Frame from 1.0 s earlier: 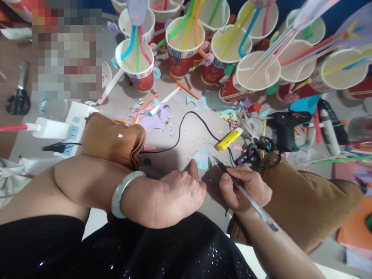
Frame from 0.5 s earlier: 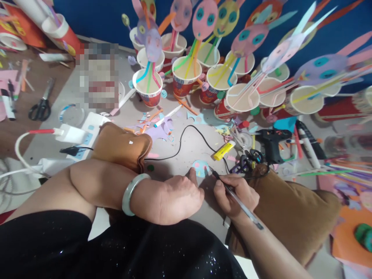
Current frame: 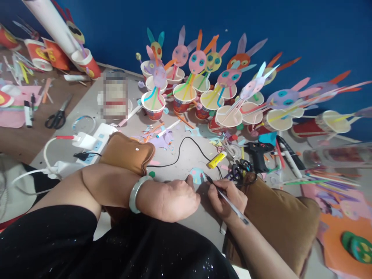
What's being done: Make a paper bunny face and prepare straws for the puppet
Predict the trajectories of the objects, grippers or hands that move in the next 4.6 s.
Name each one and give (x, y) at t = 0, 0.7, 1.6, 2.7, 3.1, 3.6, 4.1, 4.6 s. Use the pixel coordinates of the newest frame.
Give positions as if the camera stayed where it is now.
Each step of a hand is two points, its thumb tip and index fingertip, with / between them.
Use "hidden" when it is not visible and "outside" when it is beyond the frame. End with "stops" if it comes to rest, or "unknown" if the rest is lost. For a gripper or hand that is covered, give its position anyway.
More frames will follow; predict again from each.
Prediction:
clear ballpoint pen with black grip: (226, 199) (226, 198) (223, 198) (236, 223) (236, 207) (224, 204) (215, 202) (214, 202)
left hand: (187, 199)/(186, 195) (185, 199)/(187, 196) (186, 200)/(189, 193) (186, 206)/(192, 197) (191, 200)/(194, 195) (187, 199)/(192, 193) (188, 199)/(197, 189) (187, 200)/(196, 189)
right hand: (211, 183)/(212, 184) (212, 183)/(212, 183) (209, 184)/(209, 184) (217, 199)/(217, 197) (216, 186)/(218, 185) (206, 185)/(209, 184) (201, 185)/(203, 186) (200, 185)/(201, 186)

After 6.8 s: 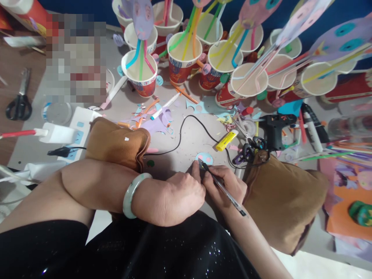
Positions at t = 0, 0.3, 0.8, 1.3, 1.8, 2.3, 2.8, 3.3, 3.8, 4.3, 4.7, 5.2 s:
clear ballpoint pen with black grip: (223, 188) (224, 188) (225, 189) (233, 192) (237, 193) (235, 191) (237, 192) (244, 197) (229, 189) stops
left hand: (195, 186)/(202, 173) (195, 188)/(202, 175) (193, 188)/(201, 175) (192, 189)/(198, 178) (192, 188)/(194, 180) (193, 189)/(194, 180) (192, 188)/(193, 181) (193, 189)/(193, 181) (194, 186)/(200, 175) stops
right hand: (206, 170)/(208, 171) (208, 170)/(209, 170) (208, 170)/(209, 171) (215, 172)/(217, 174) (218, 173)/(219, 174) (217, 172)/(218, 173) (218, 171)/(219, 173) (223, 173)/(225, 177) (210, 171)/(211, 172) (209, 171)/(209, 170) (210, 171)/(210, 171) (212, 171)/(212, 172)

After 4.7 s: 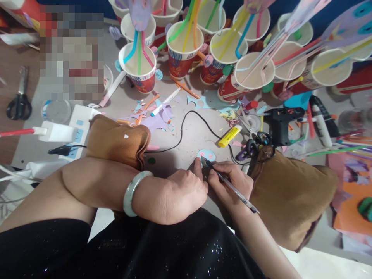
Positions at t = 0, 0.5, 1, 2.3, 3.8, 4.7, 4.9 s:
clear ballpoint pen with black grip: (231, 185) (233, 186) (248, 191) (246, 190) (232, 185) stops
left hand: (196, 184)/(202, 172) (195, 183)/(202, 172) (194, 186)/(196, 178) (193, 186)/(195, 178) (196, 183)/(203, 171) (193, 183)/(201, 174) (193, 182)/(201, 174)
right hand: (212, 168)/(213, 168) (214, 168)/(214, 169) (224, 169)/(227, 172) (223, 169)/(224, 171) (211, 167)/(213, 168) stops

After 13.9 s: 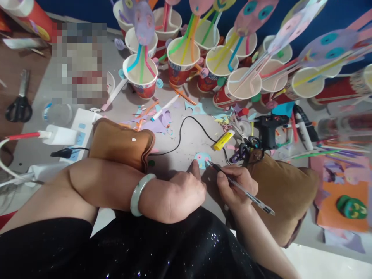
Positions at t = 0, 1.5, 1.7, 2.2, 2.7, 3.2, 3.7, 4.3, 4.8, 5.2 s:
clear ballpoint pen with black grip: (240, 188) (240, 189) (240, 189) (239, 188) (240, 189) (240, 190) (239, 189) (248, 193) (267, 178) (252, 181)
right hand: (219, 170)/(221, 171) (218, 169)/(220, 172) (216, 169)/(218, 171) (217, 169)/(219, 171) (216, 169)/(219, 171) (216, 170)/(219, 171) (216, 170)/(218, 170) (222, 170)/(224, 172) (246, 163)/(250, 171) unknown

